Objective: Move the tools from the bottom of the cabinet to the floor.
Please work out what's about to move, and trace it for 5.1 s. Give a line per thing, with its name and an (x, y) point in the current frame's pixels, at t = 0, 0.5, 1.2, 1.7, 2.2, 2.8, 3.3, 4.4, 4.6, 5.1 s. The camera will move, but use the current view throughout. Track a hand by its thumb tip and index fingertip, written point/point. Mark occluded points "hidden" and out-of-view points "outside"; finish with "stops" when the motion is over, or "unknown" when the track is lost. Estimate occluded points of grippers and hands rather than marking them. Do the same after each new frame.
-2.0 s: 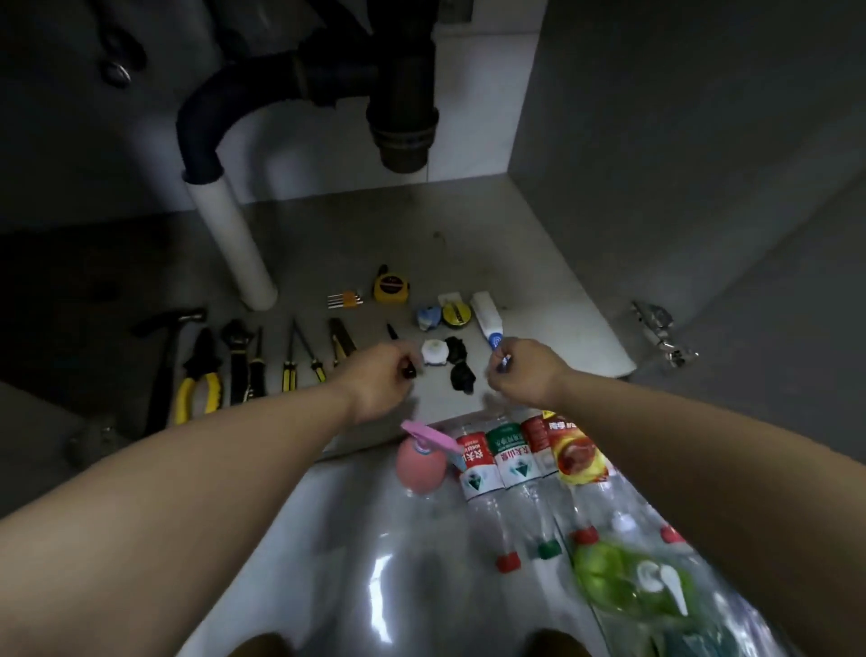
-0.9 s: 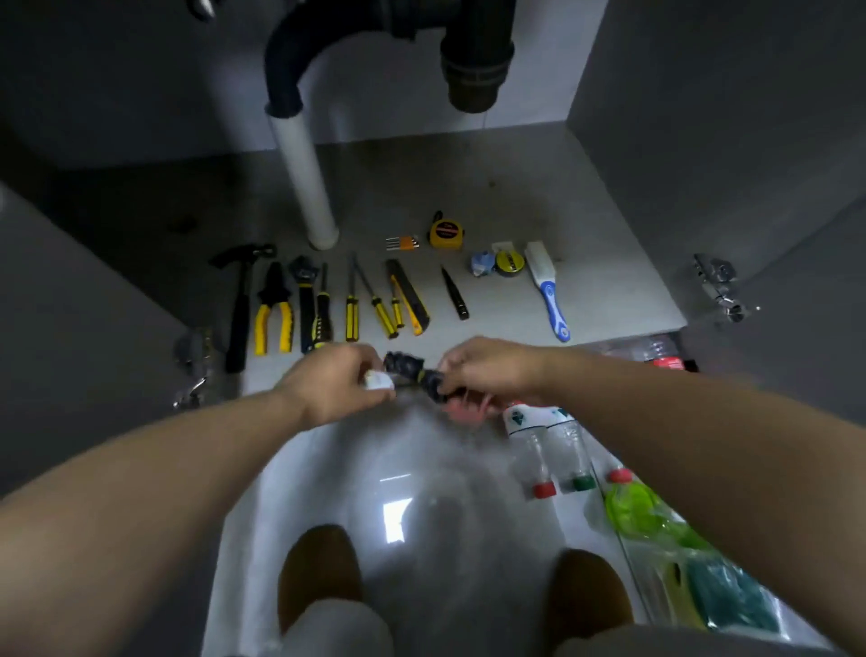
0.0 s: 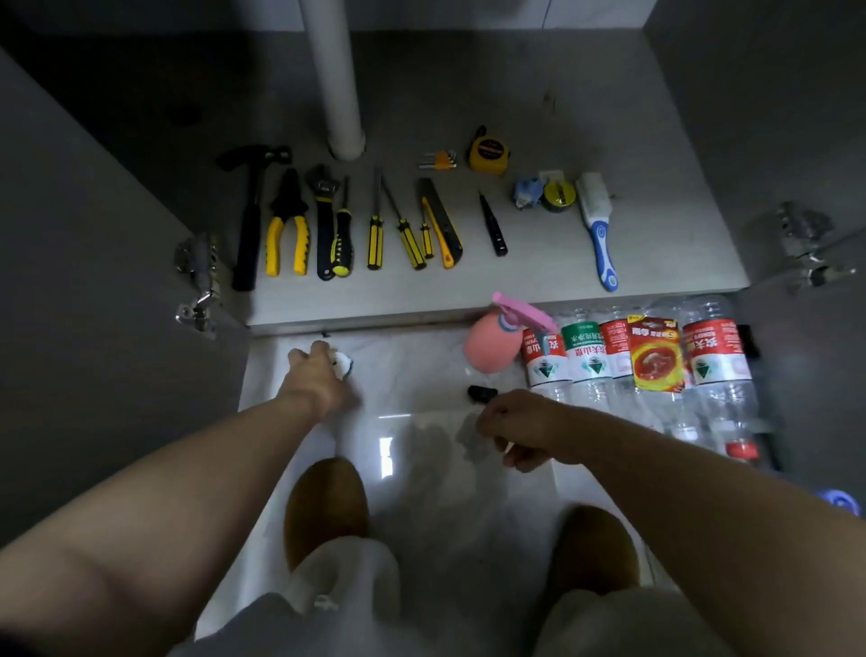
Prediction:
blue tape spool: (528, 192) (528, 192) (535, 214) (471, 223) (383, 387) (414, 338) hidden (415, 338) stops
blue and white brush: (598, 230) (598, 230) (600, 235) (567, 207) (457, 391) (464, 401) (455, 411) stops
yellow-labelled tape roll: (559, 194) (559, 194) (559, 194) (559, 194) (559, 194) (559, 194) (559, 194) (549, 206) (562, 221) (595, 210)
left hand: (345, 381)/(330, 354) (509, 261)/(490, 274) (529, 217)/(534, 197) (477, 249)/(469, 220) (395, 402)/(386, 381) (386, 348)/(398, 349) (420, 345)/(432, 344) (489, 175)/(504, 130) (495, 178)/(507, 156) (501, 179)/(508, 148)
right hand: (485, 431)/(487, 437) (600, 281)/(599, 294) (585, 267)/(610, 267) (563, 258)/(574, 265) (461, 427)/(474, 435) (459, 441)/(474, 420) (498, 446)/(499, 425) (553, 227)/(547, 191) (556, 233)/(566, 205) (583, 218)/(590, 192)

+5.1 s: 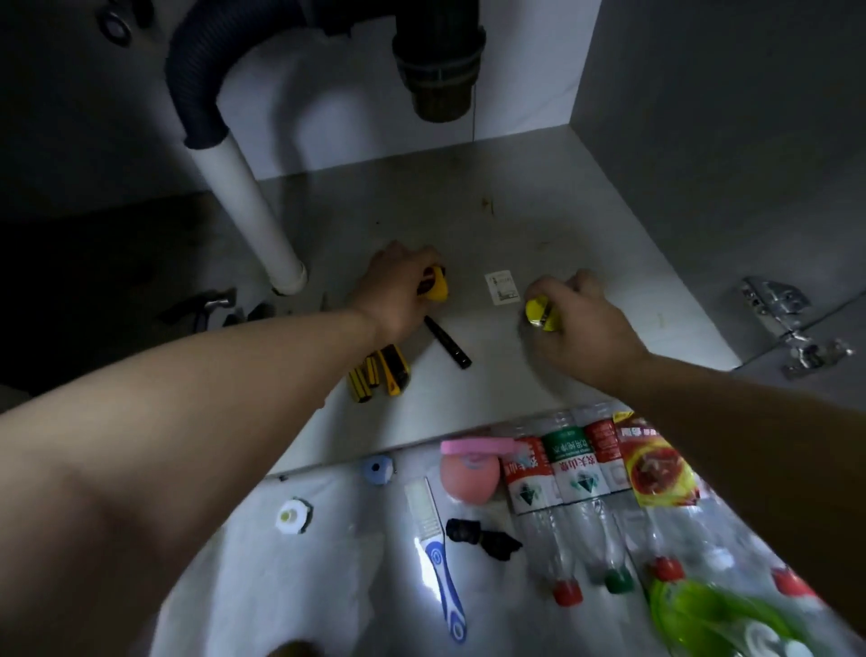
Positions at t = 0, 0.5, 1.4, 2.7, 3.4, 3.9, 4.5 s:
yellow tape measure: (432, 283) (278, 491) (269, 532) hidden hidden (266, 528) (266, 528)
yellow-labelled tape roll: (541, 313) (362, 486) (377, 534) stops
yellow and black utility knife: (392, 368) (392, 368) (392, 368) (365, 333) (372, 363) (269, 598) (271, 597)
black voltage tester pen: (448, 343) (448, 343) (448, 343) (435, 335) (431, 335) (401, 587) (471, 598)
left hand: (435, 297)/(439, 264) (284, 532)/(290, 465) (257, 567)/(262, 517) (421, 366)/(400, 342) (381, 375)/(391, 346) (310, 598)/(292, 583) (290, 615)/(290, 589)
right hand: (528, 326)/(530, 298) (342, 524)/(345, 476) (378, 581)/(373, 512) (444, 360)/(460, 335) (456, 367)/(460, 369) (422, 622)/(435, 625) (479, 618)/(498, 605)

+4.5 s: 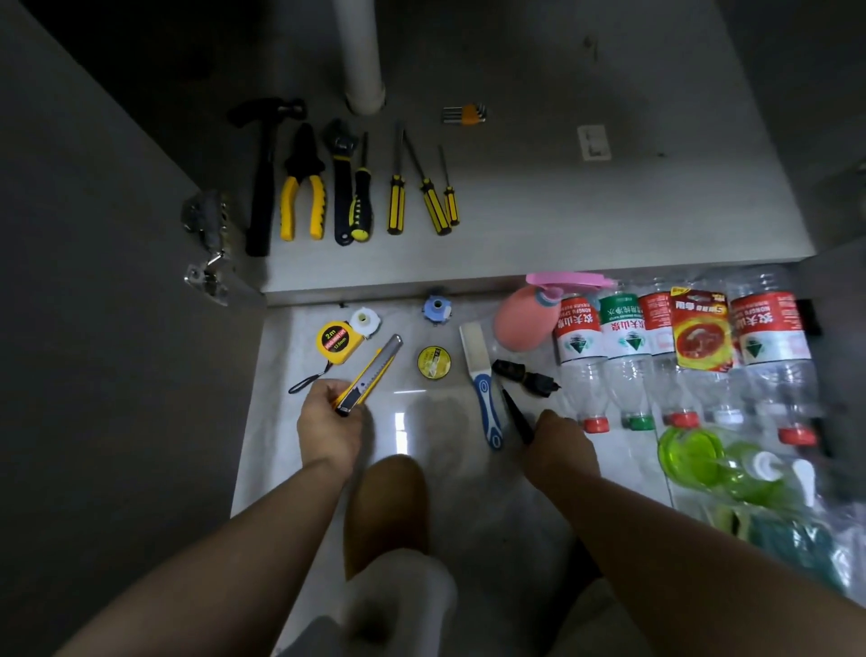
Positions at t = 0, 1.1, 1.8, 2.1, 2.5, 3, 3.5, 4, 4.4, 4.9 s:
long yellow striped screwdriver: (396, 192) (398, 179) (390, 250) (385, 385) (376, 403) (366, 391) (377, 396) stops
small yellow striped screwdriver: (451, 198) (449, 193) (437, 210) (452, 368) (463, 408) (469, 398) (465, 409) stops
long yellow striped screwdriver: (430, 196) (430, 196) (430, 196) (430, 196) (430, 196) (430, 196) (430, 196) (430, 196) (429, 208) (450, 325)
black-grip screwdriver with yellow dots: (361, 199) (361, 199) (361, 199) (361, 199) (361, 199) (361, 199) (361, 199) (361, 199) (378, 193) (388, 320)
left hand: (354, 411)/(355, 391) (411, 201)/(384, 187) (384, 280)/(382, 258) (375, 408)/(379, 398) (366, 425)/(368, 413) (360, 413)/(357, 398) (377, 415)/(375, 398) (369, 237)/(356, 203) (384, 218)/(364, 199) (400, 346)/(389, 315)
right hand: (517, 434)/(533, 428) (459, 192)/(470, 186) (439, 238)/(444, 242) (456, 389)/(464, 396) (468, 427)/(476, 426) (471, 419)/(482, 413) (471, 406)/(479, 406) (423, 246)/(410, 211) (442, 238)/(443, 218) (455, 351)/(454, 330)

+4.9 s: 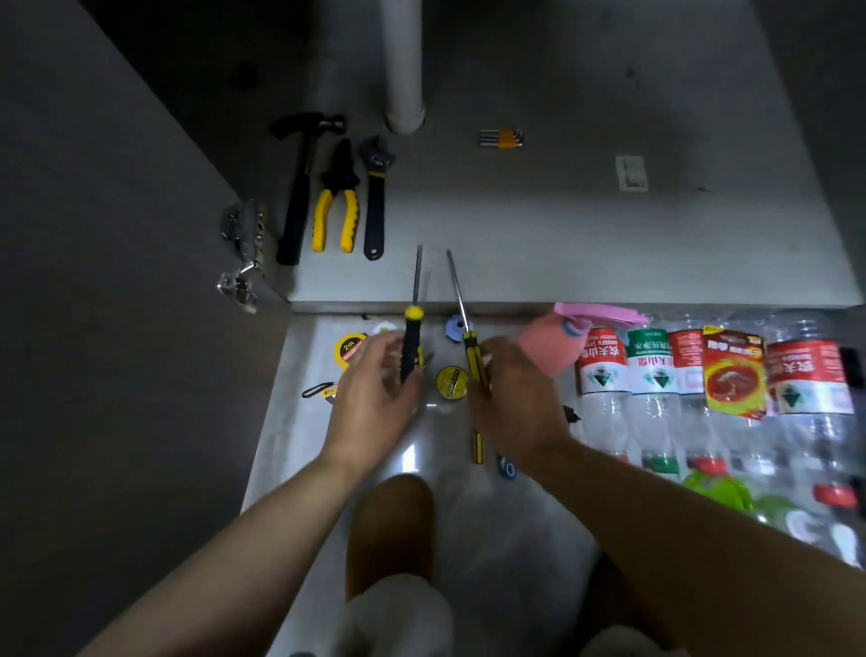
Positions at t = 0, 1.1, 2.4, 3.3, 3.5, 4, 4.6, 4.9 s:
long yellow striped screwdriver: (472, 348) (560, 454) (559, 446) stops
black-grip screwdriver with yellow dots: (410, 337) (423, 399) (414, 407) stops
yellow-handled pliers: (337, 195) (337, 195) (337, 195) (346, 184) (378, 200) (471, 225) (485, 327) (482, 425)
adjustable wrench: (375, 196) (375, 196) (375, 196) (375, 196) (375, 196) (375, 182) (385, 224) (370, 358)
left hand: (420, 366)/(411, 333) (422, 425)/(421, 409) (435, 364)/(434, 346) (370, 211)/(335, 206) (394, 208)/(386, 209) (394, 222)/(377, 208) (371, 266)/(365, 255) (359, 396)/(361, 389)
right hand: (475, 375)/(476, 354) (572, 493)/(576, 462) (539, 399)/(539, 408) (431, 278)/(422, 256) (426, 237)/(424, 239) (472, 205)/(454, 210) (487, 305)/(468, 326) (478, 450)/(491, 461)

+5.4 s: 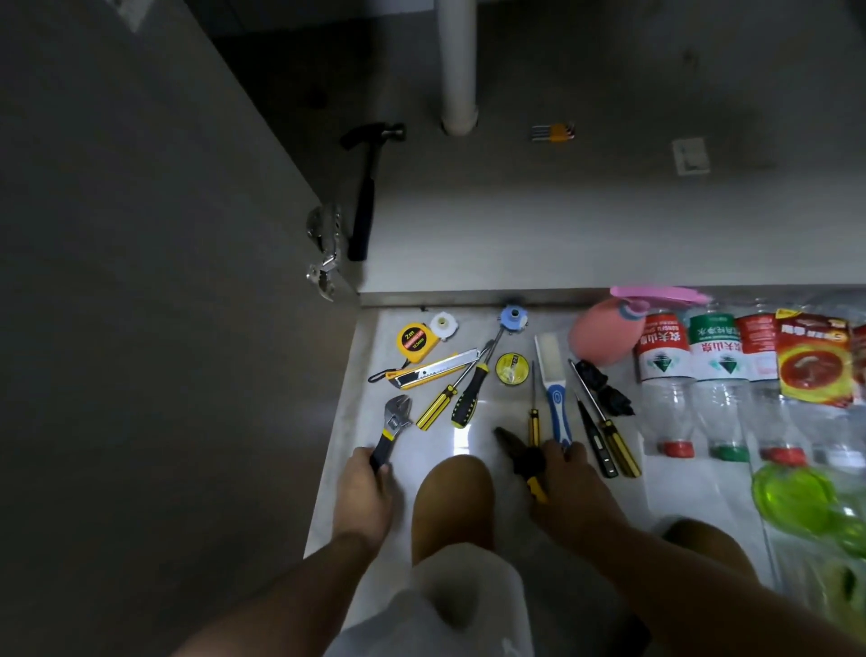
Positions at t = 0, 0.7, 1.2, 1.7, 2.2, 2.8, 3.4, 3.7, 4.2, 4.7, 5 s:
adjustable wrench: (387, 436) (401, 410) (393, 428) stops
black claw hammer: (367, 188) (367, 188) (367, 188) (404, 196) (577, 159) (782, 138) (707, 168) (719, 177) (643, 382) (702, 531) (724, 552)
hex key set in orange holder: (553, 133) (553, 133) (553, 133) (553, 133) (553, 133) (576, 125) (547, 167) (522, 229) (469, 375) (494, 389) (505, 388)
left hand: (384, 464)/(388, 455) (399, 440)/(403, 416) (415, 256)/(398, 202) (419, 225)/(412, 225) (572, 216)/(567, 197) (553, 156)/(574, 117) (544, 181)/(540, 141) (520, 236)/(519, 237) (473, 368)/(467, 380) (495, 385)/(500, 382) (506, 386)/(508, 382)
right hand: (526, 499)/(542, 443) (538, 458)/(543, 436) (504, 288)/(488, 287) (543, 227)/(528, 213) (576, 165)/(565, 179) (776, 142)/(750, 148) (712, 170)/(680, 181) (695, 198)/(703, 209) (642, 408)/(655, 412) (705, 555)/(720, 556) (733, 577)/(737, 556)

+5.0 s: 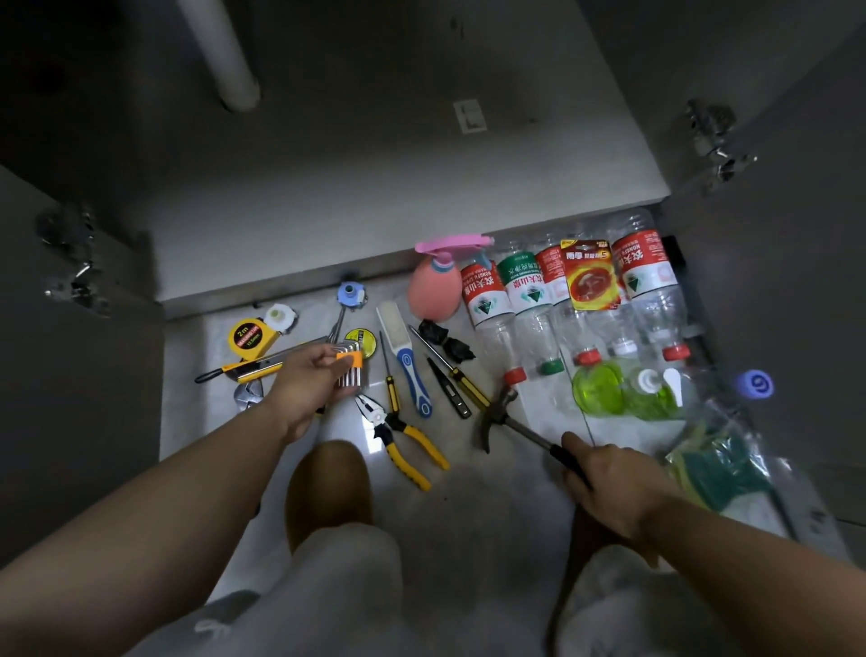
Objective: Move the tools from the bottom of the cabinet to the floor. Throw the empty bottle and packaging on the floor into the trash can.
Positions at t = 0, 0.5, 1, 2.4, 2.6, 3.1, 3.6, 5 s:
black claw hammer: (552, 448) (527, 430) (495, 431) (504, 452) stops
hex key set in orange holder: (349, 363) (369, 369) (365, 370) (356, 379) (356, 379) hidden hidden hidden
empty water bottle with red label: (649, 278) (649, 278) (649, 278) (649, 278) (649, 278) (649, 278) (648, 279) (548, 178)
empty bottle with yellow and red label: (594, 287) (594, 287) (594, 287) (594, 287) (594, 287) (594, 287) (594, 287) (610, 256)
left hand: (350, 361)/(353, 357) (365, 366)/(368, 359) (356, 369)/(356, 361) (437, 330)/(446, 321) (527, 308)/(526, 296) (568, 294)/(575, 294) (587, 304)/(594, 312) (595, 161)/(571, 189)
right hand: (559, 466)/(562, 448) (539, 445)/(530, 426) (504, 436)/(497, 422) (513, 366)/(508, 369) (626, 299)/(624, 302) (644, 302)/(689, 270) (636, 296)/(669, 292) (602, 279)/(613, 239)

